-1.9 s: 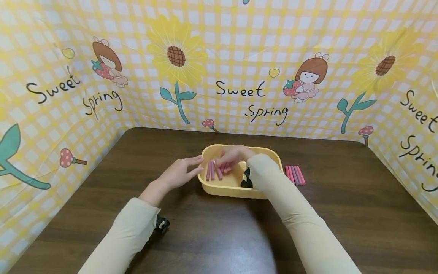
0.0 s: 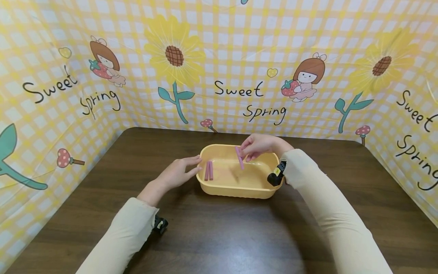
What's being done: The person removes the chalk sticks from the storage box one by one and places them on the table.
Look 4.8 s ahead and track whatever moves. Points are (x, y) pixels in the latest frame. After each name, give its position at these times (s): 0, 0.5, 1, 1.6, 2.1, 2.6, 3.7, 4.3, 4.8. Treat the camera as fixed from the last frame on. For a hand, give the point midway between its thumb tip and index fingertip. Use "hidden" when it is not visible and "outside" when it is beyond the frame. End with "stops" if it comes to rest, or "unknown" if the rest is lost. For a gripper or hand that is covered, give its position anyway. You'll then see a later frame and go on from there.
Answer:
light purple chalk stick: (240, 158) (247, 157) (256, 158) (267, 159) (275, 160) (284, 161) (304, 168) (303, 173) (302, 175)
right hand: (232, 155) (239, 155) (248, 156) (259, 157) (267, 158) (276, 158) (294, 165) (294, 171) (293, 171)

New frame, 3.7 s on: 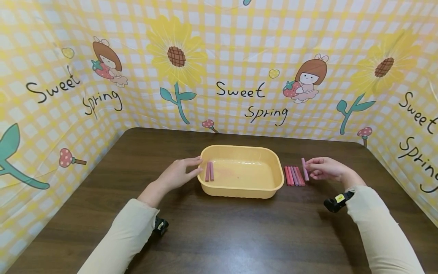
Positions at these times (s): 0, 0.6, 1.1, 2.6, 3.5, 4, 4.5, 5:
right hand: (296, 166) (295, 172) (295, 172) (263, 146) (233, 147) (221, 153) (215, 157) (211, 164)

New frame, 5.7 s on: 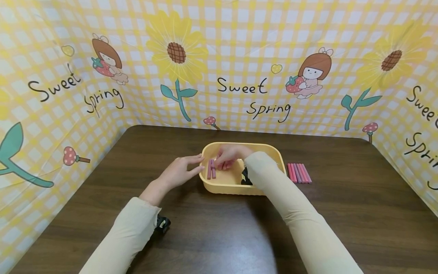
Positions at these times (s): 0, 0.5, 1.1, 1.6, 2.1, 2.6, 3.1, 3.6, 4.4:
mauve pink chalk stick: (214, 169) (213, 169) (216, 169) (218, 168) (221, 164) (227, 160) (232, 159) (240, 157) (252, 157)
right hand: (210, 167) (208, 168) (209, 169) (210, 167) (214, 161) (220, 158) (225, 155) (233, 155) (245, 156)

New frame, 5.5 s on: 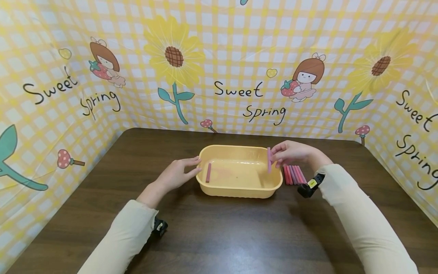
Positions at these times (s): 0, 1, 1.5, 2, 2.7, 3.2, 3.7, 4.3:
mauve pink chalk stick: (269, 160) (290, 160) (302, 164) (309, 169) (306, 174) stops
right hand: (262, 159) (282, 159) (294, 162) (300, 167) (296, 172) (297, 171) (290, 160) (268, 151)

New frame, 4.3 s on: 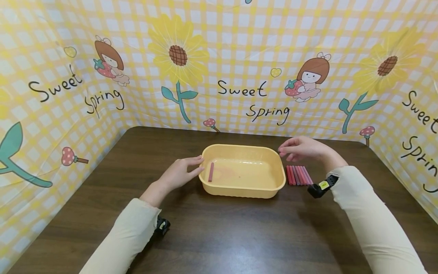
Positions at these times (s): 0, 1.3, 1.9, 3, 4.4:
dusty pink chalk stick: (211, 172) (211, 172) (211, 172) (211, 172) (220, 168)
right hand: (271, 151) (227, 153) (217, 158) (206, 170) (211, 164)

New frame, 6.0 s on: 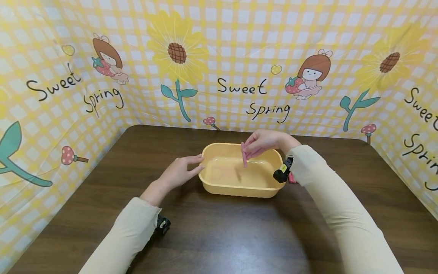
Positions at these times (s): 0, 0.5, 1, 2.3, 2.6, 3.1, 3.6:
dusty pink chalk stick: (244, 155) (253, 155) (265, 155) (306, 165) (311, 166) (314, 170) hidden
right hand: (236, 152) (246, 153) (256, 154) (296, 161) (302, 162) (303, 165) unknown

